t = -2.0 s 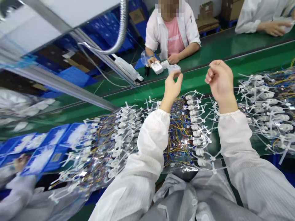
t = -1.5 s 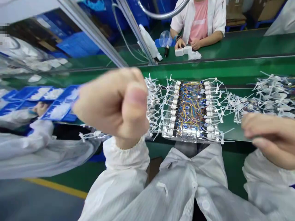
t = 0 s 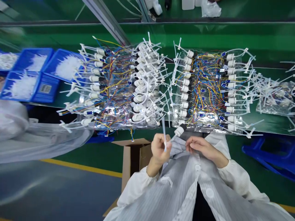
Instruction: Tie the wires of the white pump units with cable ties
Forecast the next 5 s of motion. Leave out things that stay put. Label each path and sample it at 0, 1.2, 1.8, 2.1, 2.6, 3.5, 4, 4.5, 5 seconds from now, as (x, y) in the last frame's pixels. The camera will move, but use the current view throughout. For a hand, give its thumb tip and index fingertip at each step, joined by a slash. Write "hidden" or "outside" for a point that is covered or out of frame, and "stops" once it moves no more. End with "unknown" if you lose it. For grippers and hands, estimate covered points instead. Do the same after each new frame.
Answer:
white pump unit with tubes and colored wires: hidden (179, 122) (176, 120) (175, 121) (162, 133) (170, 137) (182, 125) (184, 121) (183, 121)
right hand: (188, 148)/(186, 147) (202, 115)/(198, 106) (200, 103)/(197, 93) (201, 99)/(195, 95) (202, 99)/(193, 93) (198, 118)/(196, 120) (207, 114)/(206, 116) (199, 123)/(199, 117) (196, 110)/(192, 108)

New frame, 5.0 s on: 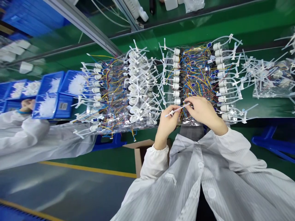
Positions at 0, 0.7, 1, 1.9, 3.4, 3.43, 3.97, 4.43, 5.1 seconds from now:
white pump unit with tubes and colored wires: (175, 116) (174, 117) (175, 117) (173, 115) (170, 126) stops
left hand: (181, 109)/(181, 111) (182, 112)/(180, 109) (181, 111)/(180, 111) (178, 108)/(175, 109) (174, 120)/(171, 115) (174, 120)/(171, 114) (175, 118)/(173, 114) stops
right hand: (187, 104)/(184, 103) (182, 109)/(179, 111) (187, 108)/(183, 106) (181, 106)/(177, 107) (189, 105)/(184, 106) (188, 105)/(183, 107) (184, 113)/(175, 107) (178, 102)/(175, 101) (184, 108)/(175, 101)

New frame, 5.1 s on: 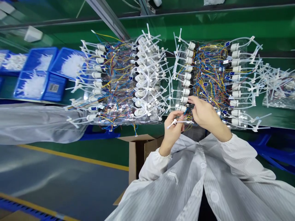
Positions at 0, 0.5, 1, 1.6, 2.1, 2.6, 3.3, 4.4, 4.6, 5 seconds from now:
white pump unit with tubes and colored wires: (178, 123) (178, 123) (173, 134) (163, 157) (178, 129) (183, 134) (164, 147) (181, 125) (183, 126) (180, 129)
right hand: (194, 108)/(185, 100) (196, 111)/(189, 101) (209, 115)/(203, 110) (213, 120)/(208, 117) (196, 117)/(190, 113) (191, 138)/(179, 135) (212, 119)/(207, 116) (202, 118)/(192, 109) (202, 116)/(193, 100) (215, 112)/(211, 87)

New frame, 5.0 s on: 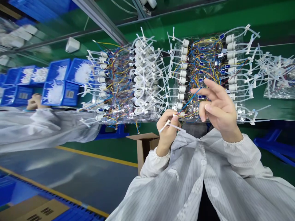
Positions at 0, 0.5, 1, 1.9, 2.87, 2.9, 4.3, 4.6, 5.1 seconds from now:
white pump unit with tubes and colored wires: (172, 123) (169, 130) (170, 135) (184, 134) (182, 133) (182, 133) (177, 141) (181, 144) (175, 144)
left hand: (176, 116)/(177, 116) (170, 126)/(173, 122) (172, 135)/(175, 131) (191, 132)/(192, 128) (186, 122)/(186, 126) (186, 122)/(186, 126) (166, 147)/(175, 136) (166, 146)/(178, 151) (158, 135)/(165, 144)
right hand: (203, 105)/(200, 81) (223, 116)/(223, 70) (248, 142)/(234, 131) (215, 128)/(215, 122) (201, 134)/(198, 130) (202, 133)/(199, 129) (241, 133)/(246, 126) (277, 144)/(284, 142) (239, 136)/(241, 131)

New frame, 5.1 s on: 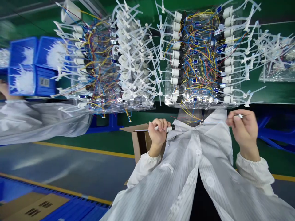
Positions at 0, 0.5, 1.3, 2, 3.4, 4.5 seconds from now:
white pump unit with tubes and colored wires: (169, 129) (177, 128) (177, 129) (186, 131) (190, 139) (189, 128)
left hand: (150, 121)/(160, 131) (181, 120)/(183, 124) (174, 125)/(174, 127) (194, 133)/(189, 134) (190, 141)/(194, 142) (195, 127)/(194, 128)
right hand: (234, 118)/(236, 113) (195, 119)/(195, 114) (206, 113)/(205, 112) (192, 140)/(189, 132) (243, 124)/(241, 126) (198, 129)/(199, 125)

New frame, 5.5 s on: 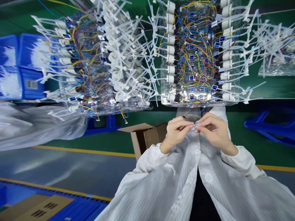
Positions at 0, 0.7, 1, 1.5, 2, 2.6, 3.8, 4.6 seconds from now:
white pump unit with tubes and colored wires: (188, 128) (188, 129) (186, 131) (187, 130) (193, 133) (108, 98) (169, 137) (182, 136)
left hand: (194, 126)/(194, 125) (193, 127)/(192, 126) (192, 130)/(192, 129) (192, 130)/(191, 129) (171, 103)/(174, 95) (176, 102)/(172, 95) (167, 143)/(174, 145) (144, 139)/(170, 143)
right hand: (197, 128)/(197, 129) (195, 131)/(197, 131) (194, 134)/(195, 133) (192, 133)/(194, 131) (206, 144)/(207, 147) unknown

